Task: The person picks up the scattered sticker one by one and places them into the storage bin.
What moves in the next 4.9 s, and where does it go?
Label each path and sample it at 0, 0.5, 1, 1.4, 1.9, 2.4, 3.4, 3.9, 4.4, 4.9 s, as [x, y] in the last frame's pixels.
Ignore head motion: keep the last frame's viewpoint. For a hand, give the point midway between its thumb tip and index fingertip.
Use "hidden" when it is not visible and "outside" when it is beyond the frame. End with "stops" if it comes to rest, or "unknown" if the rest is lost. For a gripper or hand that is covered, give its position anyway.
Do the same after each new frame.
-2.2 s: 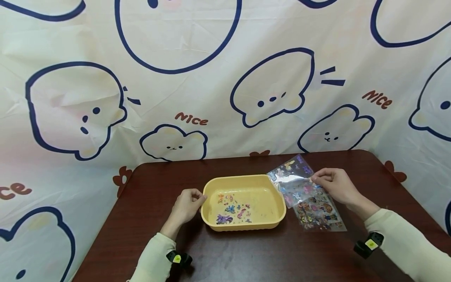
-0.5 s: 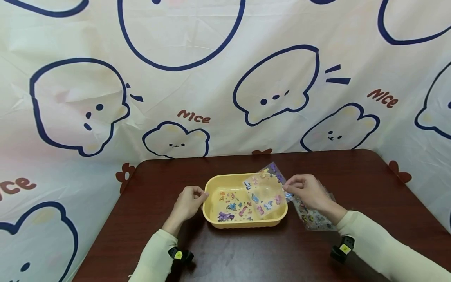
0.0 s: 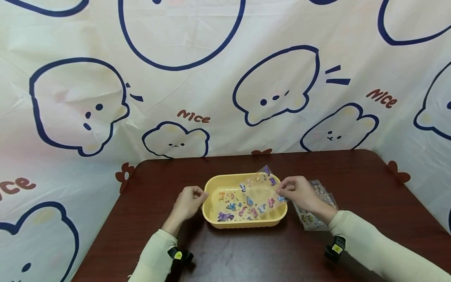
clear sticker sheet with pastel ponies: [262, 194] [257, 198] [255, 200] [255, 200] [255, 200] [252, 201] [247, 206] stops
right hand: [273, 190] [268, 194] [266, 197] [266, 197] [265, 197] [263, 196] [268, 189] [275, 184] [284, 183] [291, 184]

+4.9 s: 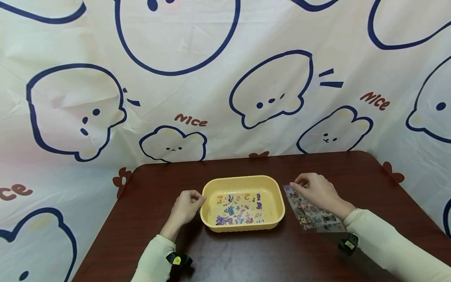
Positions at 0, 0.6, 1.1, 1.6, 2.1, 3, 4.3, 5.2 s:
right hand: [288, 186] [294, 187] [298, 191] [302, 193] [302, 195] [303, 196] [305, 192] [314, 195]

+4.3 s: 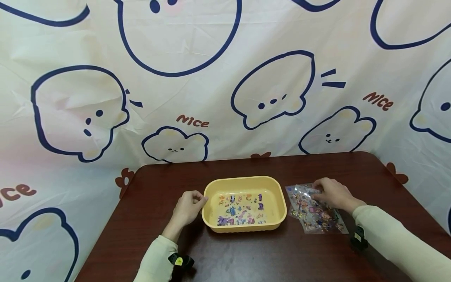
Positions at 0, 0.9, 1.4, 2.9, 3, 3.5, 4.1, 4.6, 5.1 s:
clear sticker sheet with cartoon characters: [313, 206] [313, 206] [311, 201] [313, 189] [312, 188] [308, 185] [301, 183] [294, 185] [285, 188]
right hand: [308, 193] [316, 196] [318, 193] [324, 185] [324, 185] [320, 182] [314, 181] [306, 184] [299, 188]

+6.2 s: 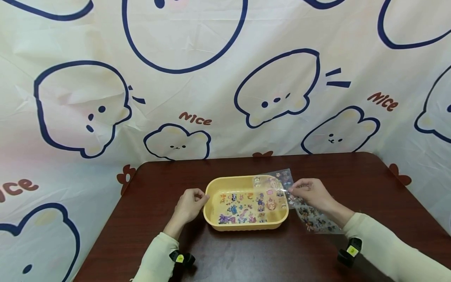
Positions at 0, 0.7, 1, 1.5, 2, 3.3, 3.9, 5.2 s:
clear sticker sheet with cartoon characters: [275, 190] [264, 195] [262, 196] [259, 198] [258, 200] [255, 204] stops
right hand: [285, 190] [275, 194] [272, 194] [268, 195] [267, 195] [266, 195] [266, 195] [276, 191]

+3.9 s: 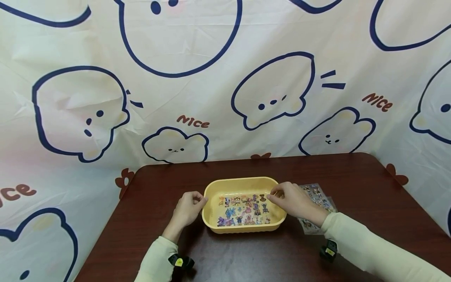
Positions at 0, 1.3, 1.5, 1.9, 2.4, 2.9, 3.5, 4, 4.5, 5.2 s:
right hand: [264, 197] [274, 192] [278, 192] [284, 192] [290, 193] [295, 194] [306, 199] [310, 199] [314, 196] [316, 197]

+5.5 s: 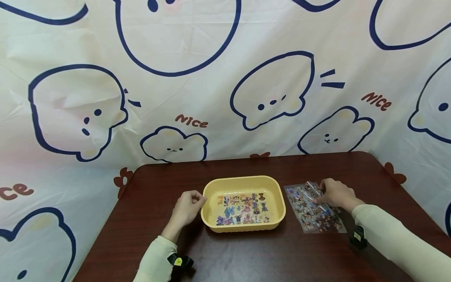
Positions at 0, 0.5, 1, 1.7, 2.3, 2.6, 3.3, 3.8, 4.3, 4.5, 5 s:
clear sticker sheet with small figures: [312, 206] [312, 206] [311, 205] [311, 201] [311, 196] [312, 196] [308, 192] [307, 190] [305, 188] [303, 188] [296, 190]
right hand: [313, 196] [314, 199] [318, 195] [318, 193] [319, 191] [318, 189] [316, 186] [316, 184] [314, 182] [312, 183] [304, 186]

